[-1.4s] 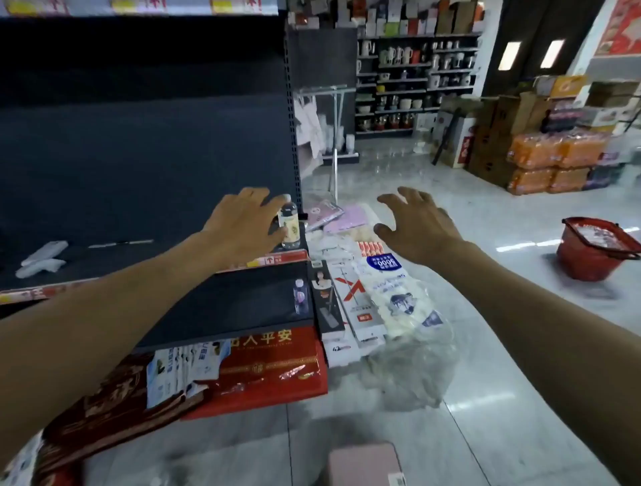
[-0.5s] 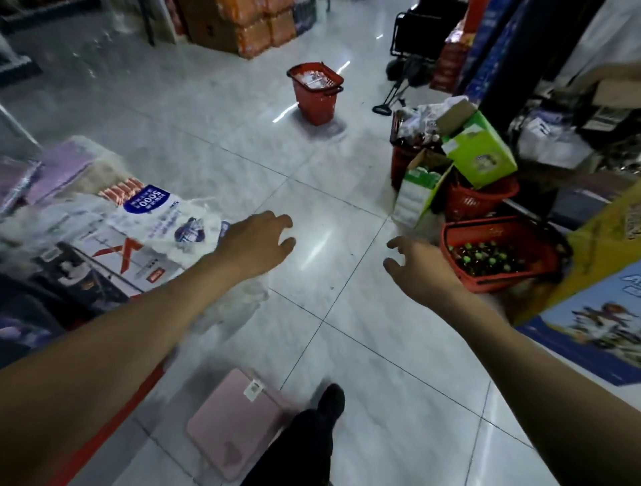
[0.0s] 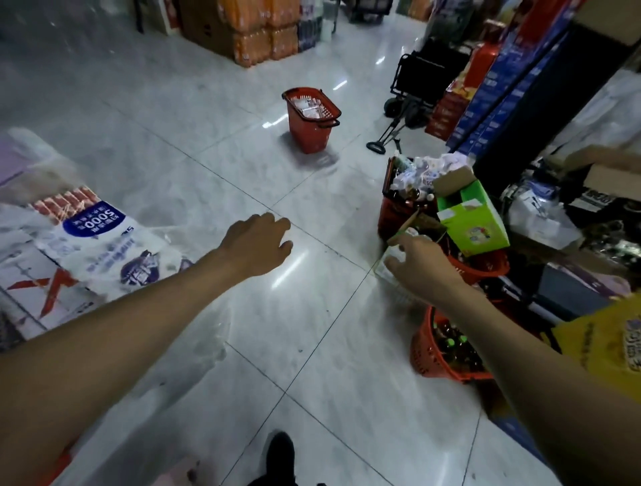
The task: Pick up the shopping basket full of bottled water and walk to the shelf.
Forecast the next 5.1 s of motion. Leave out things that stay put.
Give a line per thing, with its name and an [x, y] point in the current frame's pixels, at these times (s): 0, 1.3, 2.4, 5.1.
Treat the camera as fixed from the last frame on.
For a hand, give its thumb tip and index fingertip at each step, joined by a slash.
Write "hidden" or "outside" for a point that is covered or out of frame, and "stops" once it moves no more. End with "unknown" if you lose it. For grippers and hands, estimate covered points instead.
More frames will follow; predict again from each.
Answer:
left hand: [291, 239]/[286, 223] [310, 89]/[306, 90] [279, 22]/[276, 24] unknown
right hand: [387, 257]/[389, 243] [354, 85]/[352, 89] [310, 35]/[309, 38] unknown

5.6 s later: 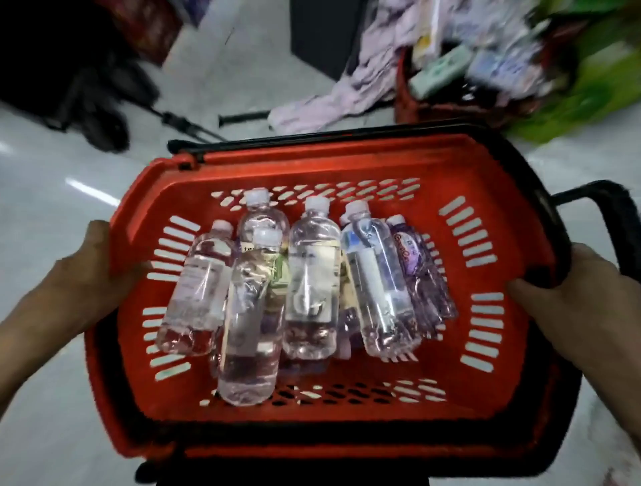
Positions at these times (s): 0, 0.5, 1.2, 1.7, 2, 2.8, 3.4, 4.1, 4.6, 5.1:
red shopping basket: [335, 301] [458, 273] outside outside outside outside outside outside outside outside
left hand: [157, 258]/[115, 242] [323, 42]/outside outside outside outside outside outside outside outside outside
right hand: [502, 279]/[528, 263] [638, 430]/outside outside outside outside outside outside outside outside outside

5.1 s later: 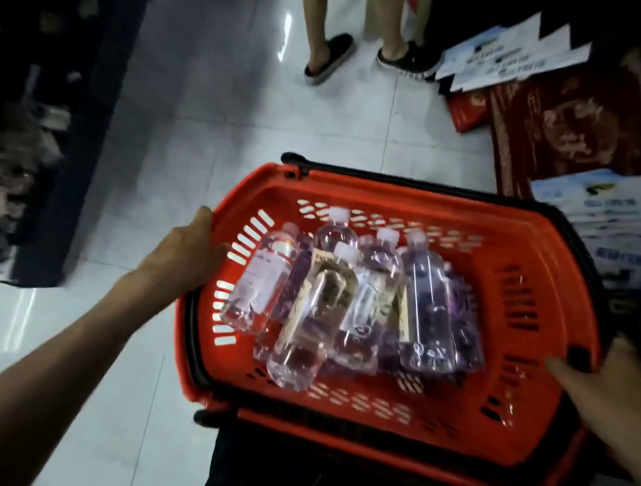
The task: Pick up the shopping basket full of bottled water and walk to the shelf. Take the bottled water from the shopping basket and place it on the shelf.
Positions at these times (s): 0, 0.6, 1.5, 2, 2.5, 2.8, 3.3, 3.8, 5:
red shopping basket: [391, 321] [395, 286] [386, 292] [382, 297] stops
clear bottle with cream floral label: [369, 299] [369, 299] [369, 299] [369, 299] [374, 287] [369, 270] [363, 265] [342, 253] [489, 305]
clear bottle with cream floral label: [333, 240] [333, 240] [333, 240] [333, 240] [333, 240] hidden hidden hidden [525, 349]
clear bottle with cream floral label: [316, 317] [316, 317] [316, 317] [316, 317] [341, 276] [348, 286] stops
left hand: [232, 240]/[213, 223] [308, 249]/[295, 240] [312, 272]/[300, 258] [360, 293]/[334, 267] [345, 269]/[333, 256] [360, 270]/[363, 269] [368, 280]/[361, 263] [352, 269]/[341, 252] [472, 344]/[490, 288]
right hand: [523, 354]/[563, 355] [479, 303]/[496, 301] [446, 291]/[472, 284] [380, 293]/[383, 278] [362, 290]/[386, 269] [365, 285]/[373, 254] [376, 255]/[372, 252] [355, 276]/[359, 271] [505, 359]/[533, 332]

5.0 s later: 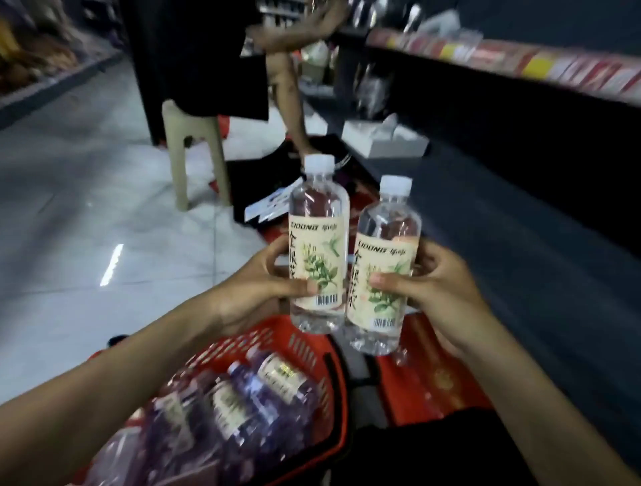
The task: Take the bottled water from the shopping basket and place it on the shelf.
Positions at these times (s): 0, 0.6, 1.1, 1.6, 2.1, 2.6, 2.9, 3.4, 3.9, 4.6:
clear bottle with cream floral label: [319, 246] outside outside outside outside outside outside hidden hidden hidden
clear bottle with cream floral label: [382, 267] hidden outside outside hidden hidden hidden hidden hidden hidden
clear bottle with cream floral label: [175, 421] [175, 421] [175, 421] [175, 421] [175, 421] [175, 421] [175, 421] [175, 421] [175, 421] [199, 396]
left hand: [323, 300]/[318, 247] outside outside outside outside outside outside [313, 269]/[323, 217] [172, 397]/[166, 396] [201, 398]/[193, 366]
right hand: [370, 290]/[378, 250] outside unknown

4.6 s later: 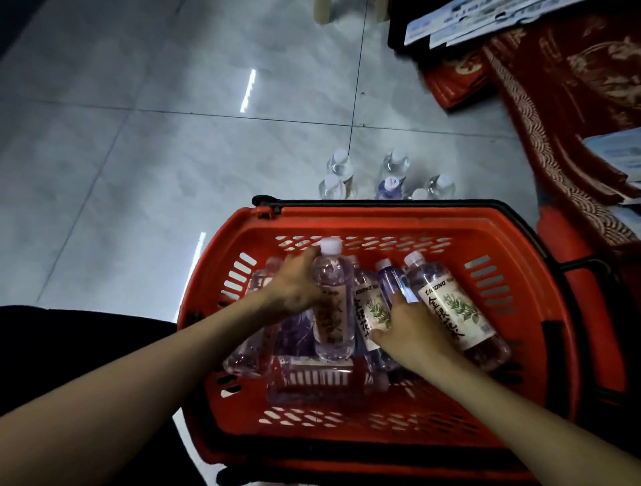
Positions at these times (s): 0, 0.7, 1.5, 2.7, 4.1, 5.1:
clear bottle with cream floral label: [333, 299] [324, 303] [325, 307] [418, 301] hidden hidden
clear bottle with cream floral label: [373, 316] [373, 316] [373, 334] [494, 316] hidden hidden
left hand: [335, 305]/[328, 256] [325, 318]/[322, 270] [328, 319]/[329, 273] [426, 318]/[436, 270] unknown
right hand: [373, 326]/[392, 305] [360, 295]/[339, 262] [362, 390]/[363, 324] [466, 350]/[526, 255] unknown

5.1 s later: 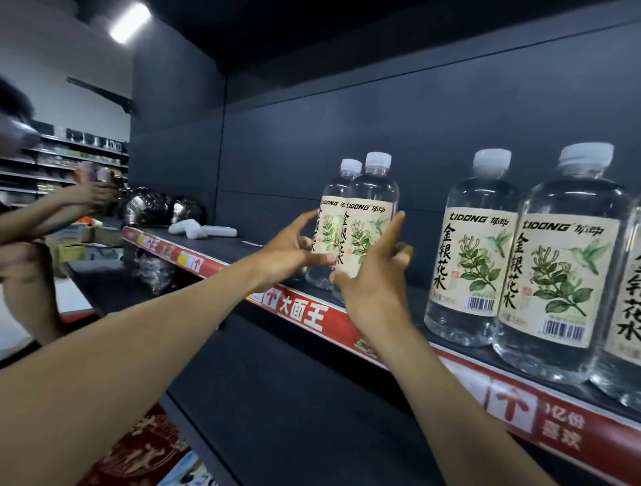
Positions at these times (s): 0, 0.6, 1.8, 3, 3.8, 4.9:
clear bottle with cream floral label: [367, 228] [391, 234] hidden hidden hidden hidden
left hand: [336, 261]/[327, 216] [335, 271]/[334, 242] unknown
right hand: [335, 276]/[401, 209] [360, 284]/[427, 221] outside unknown

